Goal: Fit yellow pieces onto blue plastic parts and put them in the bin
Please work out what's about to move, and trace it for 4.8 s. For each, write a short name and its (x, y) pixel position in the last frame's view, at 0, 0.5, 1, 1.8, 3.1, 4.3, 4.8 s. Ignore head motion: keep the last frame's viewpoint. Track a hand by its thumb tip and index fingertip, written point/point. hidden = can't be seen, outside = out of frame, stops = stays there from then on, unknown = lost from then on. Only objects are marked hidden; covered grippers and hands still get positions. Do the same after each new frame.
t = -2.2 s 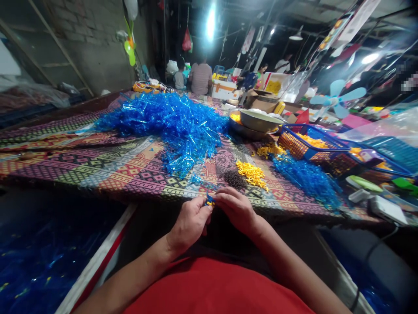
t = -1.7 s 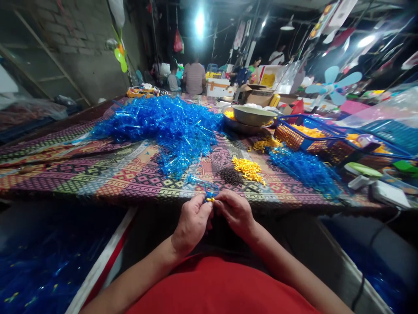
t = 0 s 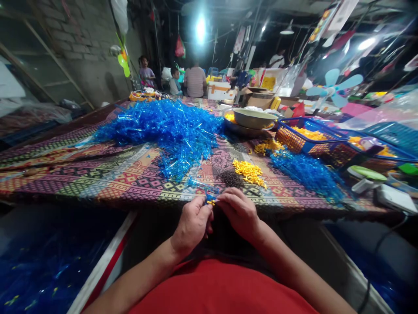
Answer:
blue plastic half-shell with yellow insert: (210, 201) (210, 201) (211, 201) (206, 199) (192, 222) (216, 208) (208, 206)
left hand: (212, 205)/(213, 215) (214, 207)/(215, 214) (215, 207)/(217, 212) (210, 203)/(214, 209) (197, 205)/(202, 215) (217, 212)/(218, 223) (208, 211)/(210, 218)
right hand: (220, 203)/(214, 201) (219, 208)/(214, 205) (220, 208)/(212, 207) (213, 204)/(208, 204) (238, 182)/(236, 181) (227, 212)/(224, 212) (230, 205)/(230, 209)

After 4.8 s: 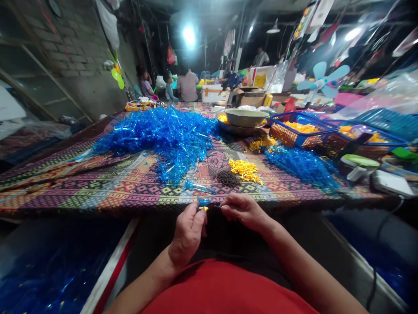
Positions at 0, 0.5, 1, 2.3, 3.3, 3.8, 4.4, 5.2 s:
blue plastic half-shell with yellow insert: (203, 207) (181, 219) (186, 207) (206, 200) (206, 201) (206, 206) (193, 208) (206, 210)
translucent blue plastic half-shell: (198, 188) (195, 186) (202, 196) (212, 198) (213, 199) (215, 200) (194, 170) hidden
left hand: (203, 211)/(206, 218) (182, 205)/(188, 210) (190, 203)/(191, 193) (215, 207)/(214, 190) (213, 207)/(214, 191) (211, 206)/(212, 192) (197, 203)/(194, 196) (212, 205)/(206, 197)
right hand: (224, 204)/(226, 208) (207, 186)/(206, 187) (201, 192)/(197, 185) (213, 202)/(214, 198) (213, 203)/(213, 199) (217, 201)/(214, 198) (197, 171)/(198, 169) (281, 175)/(281, 176)

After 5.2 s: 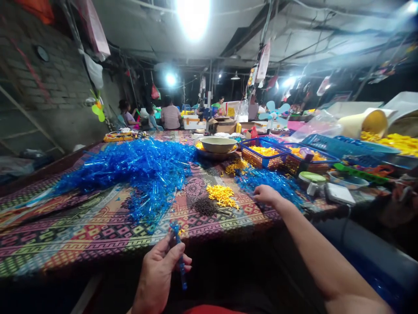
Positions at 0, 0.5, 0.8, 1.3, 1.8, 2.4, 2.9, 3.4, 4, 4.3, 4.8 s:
blue plastic half-shell with yellow insert: (178, 251) (176, 257) (166, 256) (171, 245) (180, 242) (183, 243) (182, 235) (183, 235) (186, 237) (173, 238) (164, 234)
translucent blue plastic half-shell: hidden hidden (245, 189) (210, 213) (189, 235) (191, 235) (189, 228) (187, 227) (188, 231) (176, 235) (166, 231)
left hand: (183, 244)/(180, 233) (180, 247)/(178, 238) (168, 243)/(170, 237) (174, 237)/(177, 231) (185, 240)/(188, 225) (187, 243)/(192, 228) (186, 242)/(192, 231) (180, 239)/(189, 224) (178, 248)/(183, 228) (180, 240)/(182, 231) (174, 234)/(170, 231)
right hand: (255, 198)/(256, 198) (247, 195)/(249, 194) (246, 194)/(249, 196) (212, 207)/(209, 202) (190, 232)/(187, 224) (190, 233)/(188, 222) (187, 235)/(190, 242) (182, 236)/(188, 239) (182, 234)/(182, 237) (171, 252)/(174, 252) (167, 264)/(172, 279)

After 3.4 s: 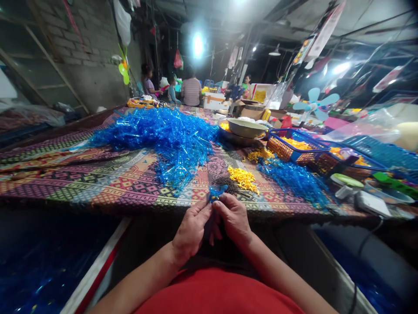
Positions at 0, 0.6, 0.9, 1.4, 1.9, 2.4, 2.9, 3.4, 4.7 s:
blue plastic half-shell with yellow insert: (214, 202) (216, 205) (204, 203) (197, 197) (215, 211) (209, 208) (214, 212) stops
translucent blue plastic half-shell: (219, 196) (218, 200) (207, 201) (199, 195) (217, 210) (212, 208) (216, 211) stops
left hand: (214, 204)/(218, 195) (209, 212)/(210, 197) (212, 205)/(212, 199) (210, 199)/(204, 196) (216, 223)/(216, 213) (212, 224)/(215, 223) (211, 222)/(216, 216) (213, 221)/(217, 220) (216, 217)/(219, 208)
right hand: (213, 203)/(217, 207) (214, 201)/(212, 204) (203, 214)/(204, 215) (199, 222)/(200, 235) (216, 243)/(212, 195) (210, 219)/(204, 194) (216, 216)/(210, 203) (216, 215)/(210, 205) (218, 216)/(212, 206)

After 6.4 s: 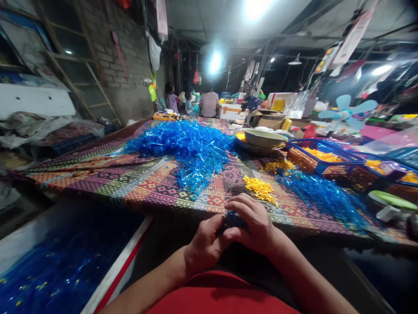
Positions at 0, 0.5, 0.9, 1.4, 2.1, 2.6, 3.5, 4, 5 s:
blue plastic half-shell with yellow insert: (232, 221) (114, 219) hidden hidden hidden hidden hidden hidden hidden
translucent blue plastic half-shell: (234, 220) (116, 217) hidden hidden hidden hidden hidden hidden hidden
translucent blue plastic half-shell: hidden hidden hidden hidden (210, 195) (210, 214) (218, 222) (220, 225) (228, 219)
left hand: (234, 235)/(234, 233) (115, 226)/(114, 228) (169, 194)/(172, 198) (205, 185)/(202, 190) (209, 198)/(207, 199) (219, 199)/(216, 202) (226, 221)/(226, 219) (227, 224)/(226, 224) (237, 232)/(237, 226)
right hand: (225, 234)/(224, 209) (224, 215)/(219, 205) (238, 219)/(236, 212) (283, 212)/(281, 207) (277, 205)/(277, 207) (281, 208)/(278, 209) (280, 209)/(275, 207) (282, 208)/(279, 210) (235, 221)/(232, 224)

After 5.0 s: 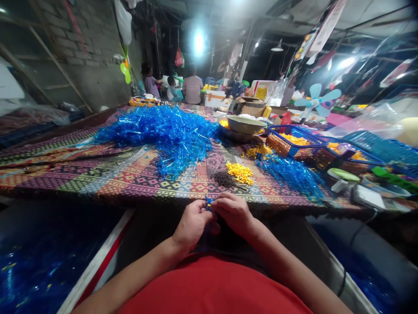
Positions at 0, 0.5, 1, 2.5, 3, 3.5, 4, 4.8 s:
translucent blue plastic half-shell: (208, 204) (205, 203) (200, 212) (198, 214) (199, 214) stops
small yellow plastic piece: (209, 207) (204, 204) (202, 203) (199, 206) (200, 205) (200, 204) stops
left hand: (217, 215)/(217, 210) (210, 207)/(210, 213) (205, 205)/(205, 213) (202, 208)/(202, 215) (203, 207)/(203, 214) stops
right hand: (215, 206)/(212, 209) (212, 209)/(204, 206) (250, 185)/(248, 189) (242, 185)/(240, 188) (239, 184)/(238, 189) (240, 187)/(238, 191) (234, 192)/(234, 195) (229, 194)/(228, 193)

